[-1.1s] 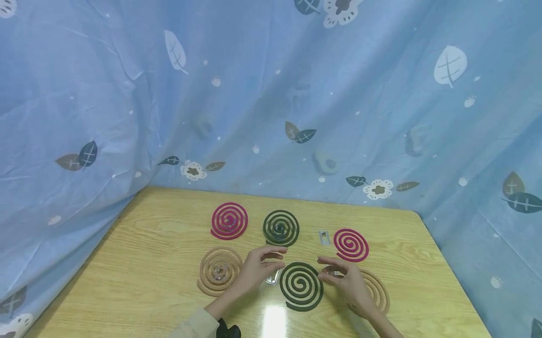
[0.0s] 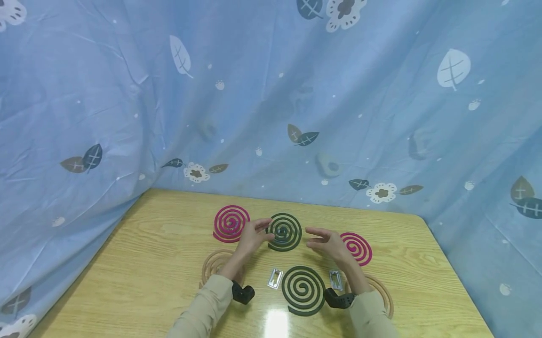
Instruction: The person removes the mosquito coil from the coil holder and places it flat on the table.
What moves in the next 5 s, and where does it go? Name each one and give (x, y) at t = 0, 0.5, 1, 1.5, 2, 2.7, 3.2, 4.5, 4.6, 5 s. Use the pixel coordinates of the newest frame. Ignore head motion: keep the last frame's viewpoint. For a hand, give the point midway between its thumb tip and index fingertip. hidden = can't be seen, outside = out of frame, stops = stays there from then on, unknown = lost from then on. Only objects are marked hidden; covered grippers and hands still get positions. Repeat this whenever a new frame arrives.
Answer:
dark green mosquito coil: (284, 232) (284, 231) (284, 231) (284, 230) (284, 229) (286, 230) (290, 234) (302, 243) stops
left hand: (274, 229) (272, 229) (271, 230) (270, 231) (271, 230) (273, 231) (277, 234) (287, 242) (288, 243) (291, 245)
right hand: (309, 239) (305, 234) (304, 233) (301, 234) (302, 233) (304, 233) (309, 239) (321, 247) stops

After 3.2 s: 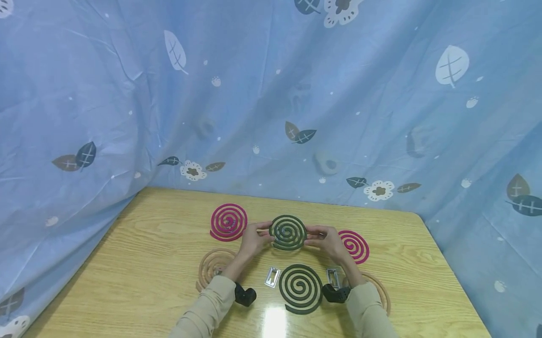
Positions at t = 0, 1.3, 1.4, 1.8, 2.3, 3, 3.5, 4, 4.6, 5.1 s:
dark green mosquito coil: (288, 232) (300, 241) stops
left hand: (274, 232) (285, 241) (286, 241) (288, 244) (289, 244) (289, 241) stops
right hand: (307, 237) (318, 245) stops

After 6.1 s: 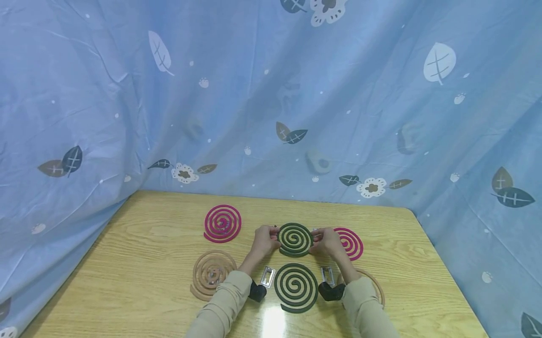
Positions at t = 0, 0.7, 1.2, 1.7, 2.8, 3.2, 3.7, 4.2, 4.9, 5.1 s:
left hand: (281, 239) (285, 236) (294, 248) (287, 266) (201, 272) (195, 270) stops
right hand: (313, 245) (314, 239) (315, 245) (306, 269) (262, 283) (244, 280) (236, 279) (233, 275) stops

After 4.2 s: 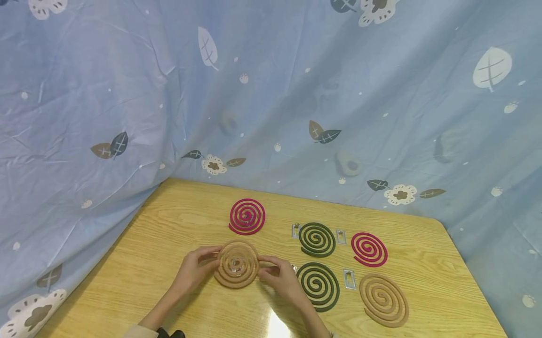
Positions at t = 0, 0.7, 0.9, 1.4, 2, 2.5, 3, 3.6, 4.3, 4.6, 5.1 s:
tan mosquito coil: (237, 264) (237, 263) (237, 263) (238, 261) (244, 257) (250, 259) (256, 264) (261, 273) (263, 282) stops
left hand: (222, 258) (221, 258) (220, 258) (221, 257) (226, 256) (232, 259) (238, 266) (242, 275) (245, 284) stops
right hand: (258, 267) (255, 265) (255, 266) (255, 265) (261, 262) (267, 262) (275, 267) (281, 277) (284, 286) stops

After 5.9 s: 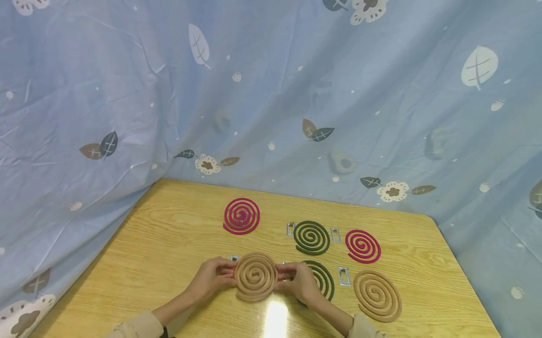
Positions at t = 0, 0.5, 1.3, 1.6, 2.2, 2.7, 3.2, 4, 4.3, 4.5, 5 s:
left hand: (238, 276) (239, 274) (237, 274) (238, 274) (239, 274) (239, 274) (239, 275) (229, 265) (226, 242) (229, 234) (228, 222)
right hand: (275, 280) (276, 279) (274, 280) (274, 281) (273, 282) (273, 281) (273, 281) (279, 261) (273, 245) (270, 238) (264, 227)

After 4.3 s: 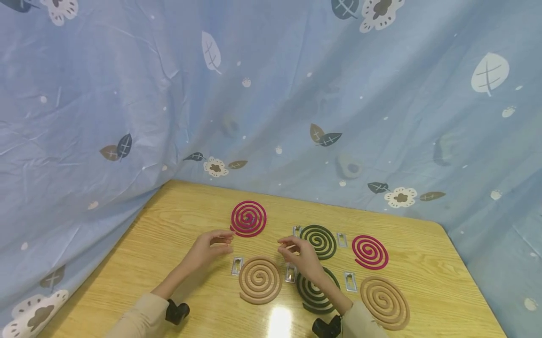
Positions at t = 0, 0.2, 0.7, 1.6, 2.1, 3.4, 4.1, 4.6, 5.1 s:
left hand: (233, 243) (236, 236) (235, 224) (229, 216) (233, 216) (235, 218) (235, 218) (235, 219) (237, 221)
right hand: (279, 248) (277, 240) (271, 230) (268, 222) (267, 223) (266, 222) (267, 224) stops

